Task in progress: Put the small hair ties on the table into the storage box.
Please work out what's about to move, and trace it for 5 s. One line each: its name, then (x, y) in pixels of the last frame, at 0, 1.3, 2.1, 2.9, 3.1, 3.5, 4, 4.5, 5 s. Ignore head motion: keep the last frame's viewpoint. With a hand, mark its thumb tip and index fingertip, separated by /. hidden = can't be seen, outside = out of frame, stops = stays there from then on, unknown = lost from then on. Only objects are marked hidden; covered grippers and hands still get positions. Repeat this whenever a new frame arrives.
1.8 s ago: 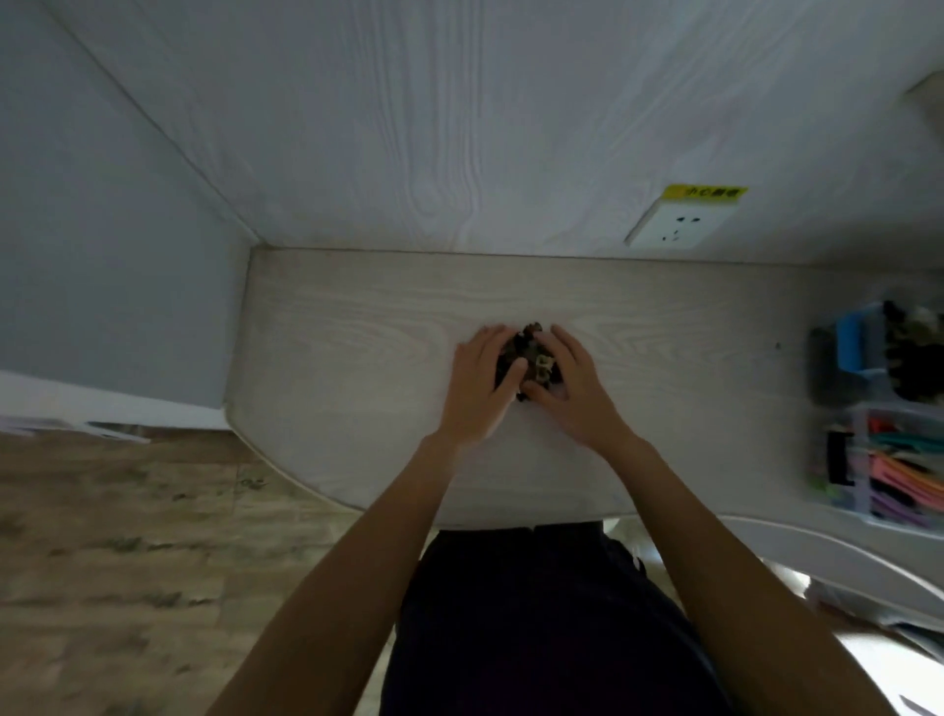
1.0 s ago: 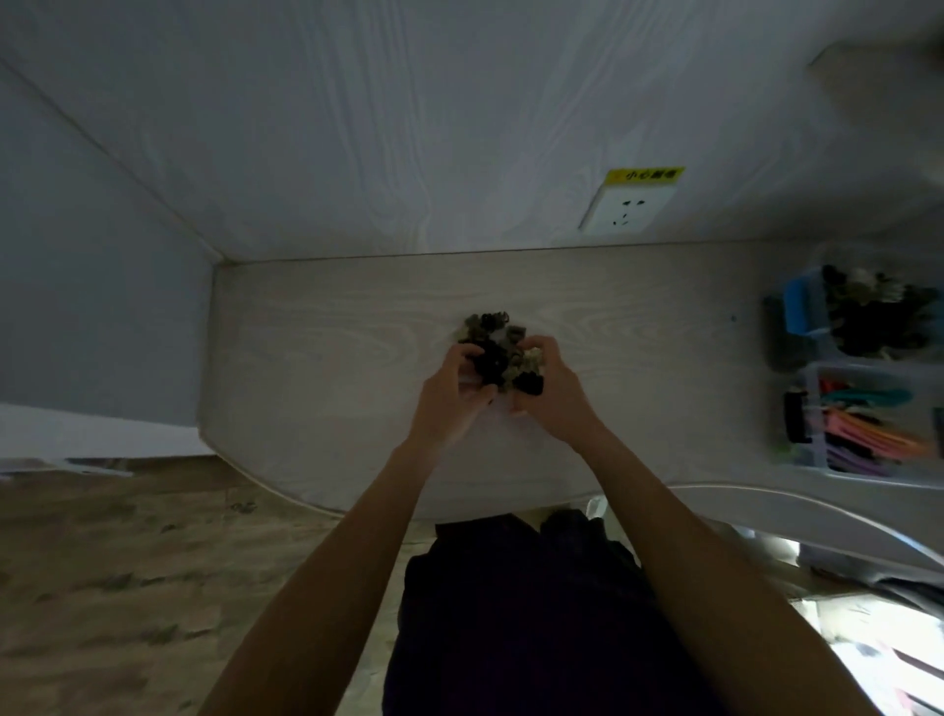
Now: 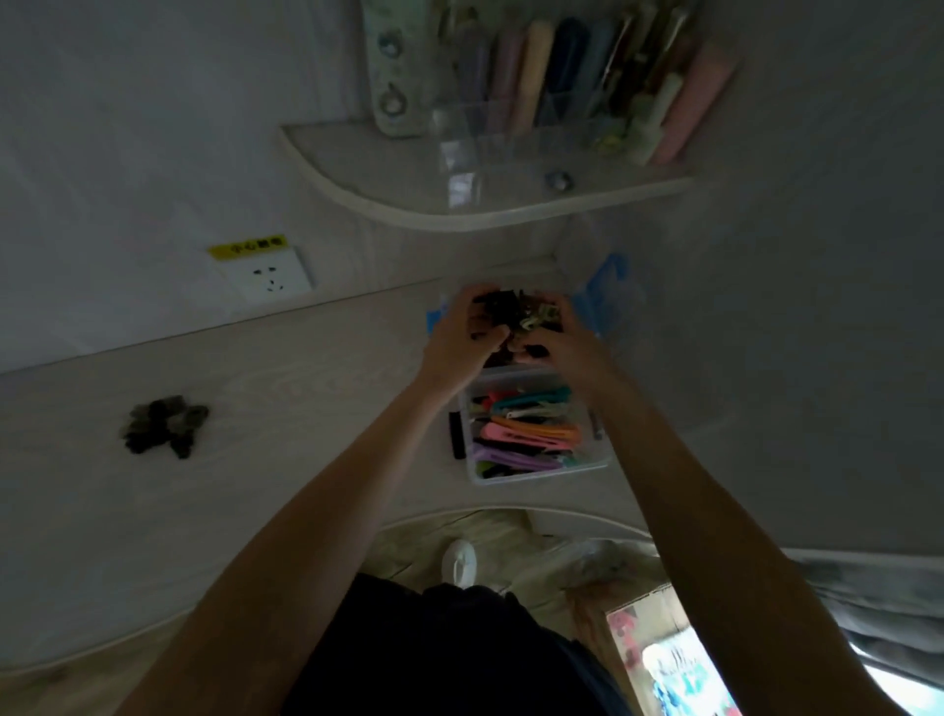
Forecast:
bunch of small dark hair clips: (165, 425) (165, 425) (165, 425) (177, 437) (183, 438) (189, 453) (200, 452) (212, 452) (231, 428)
left hand: (507, 330)/(494, 296) (474, 339)/(469, 301) (218, 432)/(212, 395) (181, 456)/(174, 410) (184, 455)/(185, 407) (198, 481)/(180, 431) (209, 485)/(188, 428) (209, 467)/(207, 440) (233, 441)/(220, 420)
right hand: (516, 335)/(523, 299) (522, 336)/(507, 324) (338, 418)/(325, 398) (182, 466)/(195, 412) (194, 454)/(202, 411) (199, 455)/(206, 418) (201, 455)/(209, 429) (211, 453)/(218, 432) (230, 430)/(236, 408)

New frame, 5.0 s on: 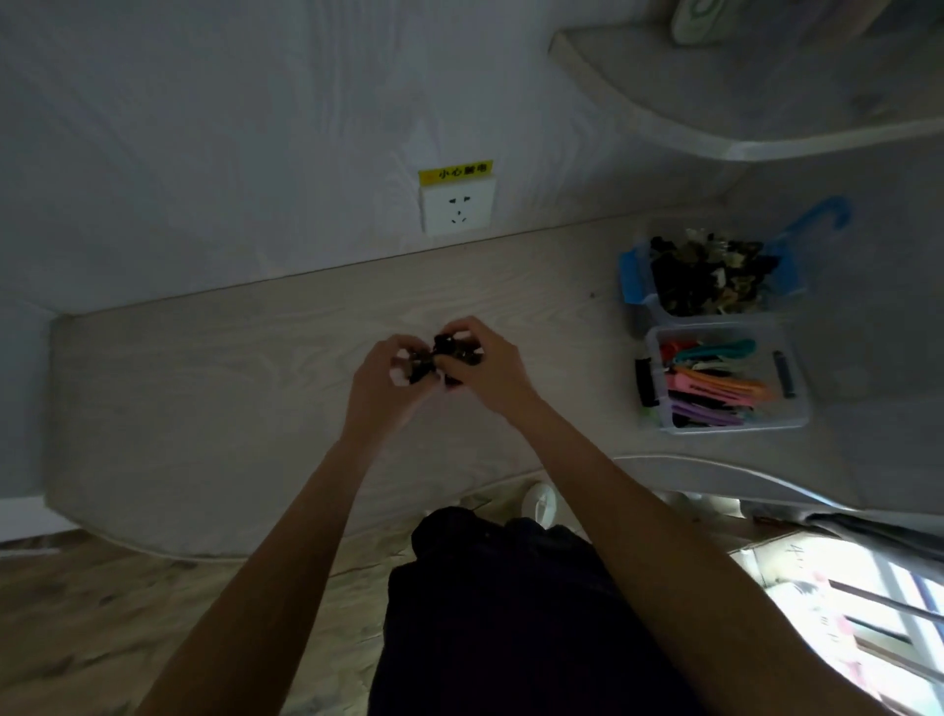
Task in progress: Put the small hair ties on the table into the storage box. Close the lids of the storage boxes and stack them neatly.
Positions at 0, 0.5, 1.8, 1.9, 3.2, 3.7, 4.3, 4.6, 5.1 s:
bunch of small dark hair clips: (438, 359) (742, 280) hidden hidden hidden hidden hidden hidden hidden
clear lid with blue handle: (814, 236) (814, 236) (814, 236) (814, 236) (814, 236) (814, 236) (816, 245) (776, 247) (688, 252)
left hand: (439, 372)/(427, 350) (704, 297)/(712, 269) (666, 297)/(662, 288) (667, 307)/(665, 307) (664, 299)/(642, 254) (660, 300)/(640, 250) (648, 290)/(624, 257) (645, 292)/(621, 260) (608, 259)/(594, 262)
right hand: (439, 361)/(442, 340) (771, 278)/(778, 261) (706, 266)/(698, 241) (695, 264)/(686, 239) (721, 289)/(722, 282) (734, 277)/(729, 277) (907, 234)/(912, 228) (812, 255)/(829, 209) (646, 323)/(634, 287)

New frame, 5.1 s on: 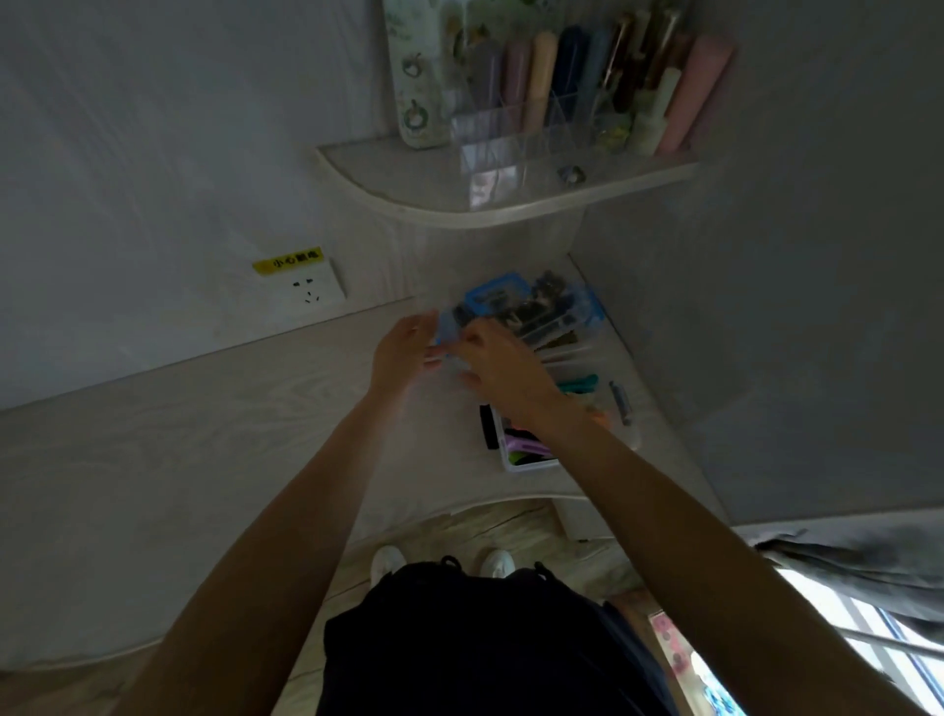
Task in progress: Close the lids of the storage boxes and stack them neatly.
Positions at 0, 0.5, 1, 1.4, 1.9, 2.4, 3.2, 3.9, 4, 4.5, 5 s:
clear box of colorful clips with black latches: (558, 424) (558, 424) (558, 424) (558, 424) (558, 424) (558, 424) (545, 428) (534, 437) (535, 435) (539, 430) (524, 448)
clear lid with bear sticker: hidden hidden hidden hidden hidden (712, 407) (542, 408) (535, 423) (536, 421) (539, 419) (524, 436)
left hand: (431, 318)/(430, 322) (460, 319)/(435, 305) (471, 336)/(438, 306) (467, 335)/(452, 331) (467, 325)/(444, 317) (486, 380)/(473, 374) (449, 415)/(461, 415) (483, 439)/(466, 417) (488, 436)/(468, 413) (485, 429)/(472, 417) (458, 405)/(446, 398)
right hand: (467, 370)/(451, 340) (581, 309)/(587, 295) (586, 305)/(594, 305) (586, 314)/(601, 303) (588, 310)/(590, 290) (712, 402)/(727, 347) (481, 458)/(486, 446) (605, 419)/(601, 413) (608, 416)/(609, 405) (599, 419)/(599, 394) (584, 437)/(593, 414)

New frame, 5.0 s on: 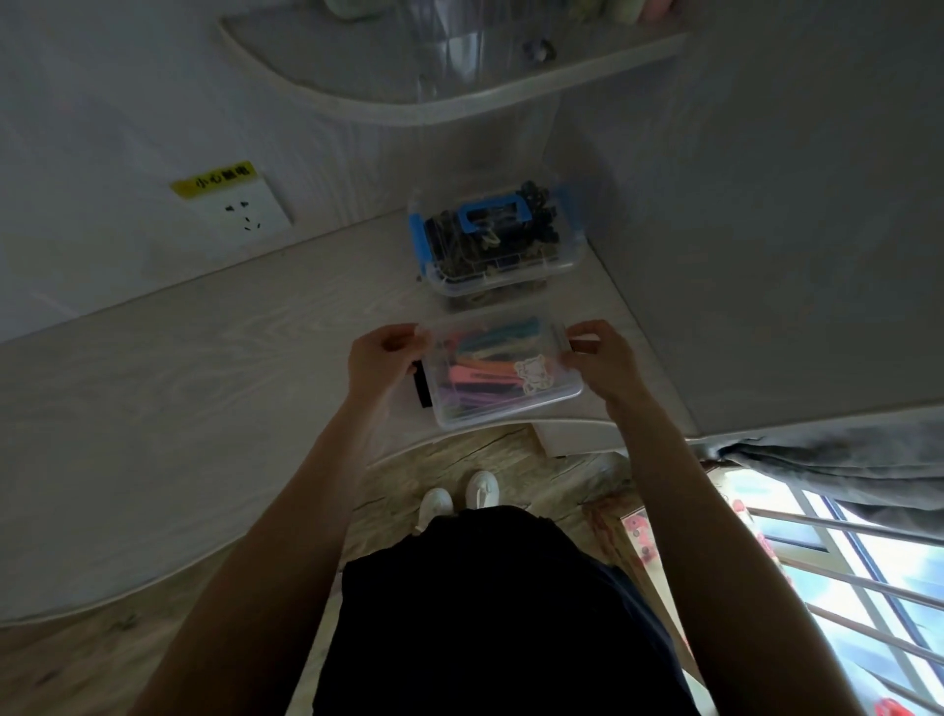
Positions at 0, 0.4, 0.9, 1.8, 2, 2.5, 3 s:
clear storage box with blue latches: (494, 244) (494, 244) (494, 244) (494, 244) (494, 244) (506, 271) (530, 224)
clear lid with blue handle: (494, 223) (494, 223) (494, 223) (494, 223) (494, 223) (505, 260) (528, 216)
clear box of colorful clips with black latches: (499, 375) (498, 374) (494, 376) (517, 269) (508, 223) (508, 207) (508, 207)
clear lid with bear sticker: (499, 363) (498, 362) (494, 362) (516, 240) (507, 192) (507, 180) (507, 180)
left hand: (427, 335)/(414, 328) (446, 370)/(441, 363) (445, 373)/(439, 376) (434, 275)/(423, 235) (446, 237)/(432, 192) (455, 283)/(434, 259) (488, 234)/(451, 212)
right hand: (559, 360)/(569, 336) (557, 360)/(570, 337) (567, 351)/(567, 341) (597, 288)/(611, 232) (573, 235)/(581, 171) (577, 274)/(580, 258) (567, 239)/(586, 205)

